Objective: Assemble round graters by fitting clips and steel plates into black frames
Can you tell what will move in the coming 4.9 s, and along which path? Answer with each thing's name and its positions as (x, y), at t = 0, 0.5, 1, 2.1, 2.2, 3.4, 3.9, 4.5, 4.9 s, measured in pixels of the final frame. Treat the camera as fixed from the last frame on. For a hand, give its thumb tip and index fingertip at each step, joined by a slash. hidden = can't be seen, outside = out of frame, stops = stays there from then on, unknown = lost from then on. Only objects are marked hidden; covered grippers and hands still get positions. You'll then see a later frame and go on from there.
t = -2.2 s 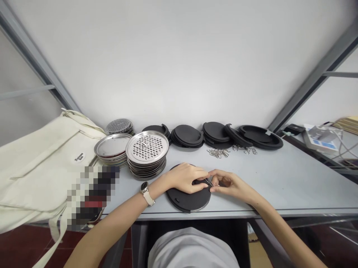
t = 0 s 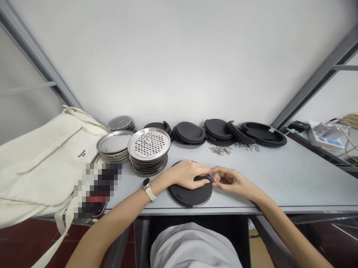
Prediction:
right hand: (214, 184)/(207, 175) (214, 184)/(208, 176) (213, 180)/(207, 174) (212, 180)/(209, 175) (212, 180)/(208, 174) (212, 177)/(213, 178) (211, 170)/(212, 176) (210, 174)/(212, 178) (212, 176)/(213, 178)

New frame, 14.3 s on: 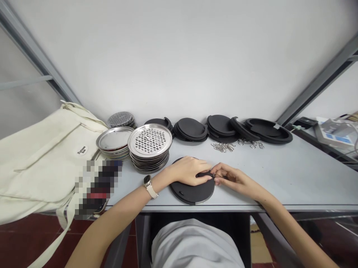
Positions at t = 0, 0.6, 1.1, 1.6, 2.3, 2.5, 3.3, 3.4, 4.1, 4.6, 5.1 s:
small metal wire clip: (214, 175) (217, 168) (217, 170) (219, 171) (215, 175) (216, 173) (212, 172) (212, 173) (214, 174) (214, 173) (210, 171)
right hand: (216, 178)/(214, 176) (217, 171)/(223, 183) (218, 170)/(220, 183) (220, 166)/(217, 169) (216, 172)/(217, 173) (216, 173)/(215, 170) (212, 171)/(209, 171) (213, 172)/(210, 171) (215, 177)/(207, 172) (215, 171)/(214, 172) (212, 170)/(210, 172)

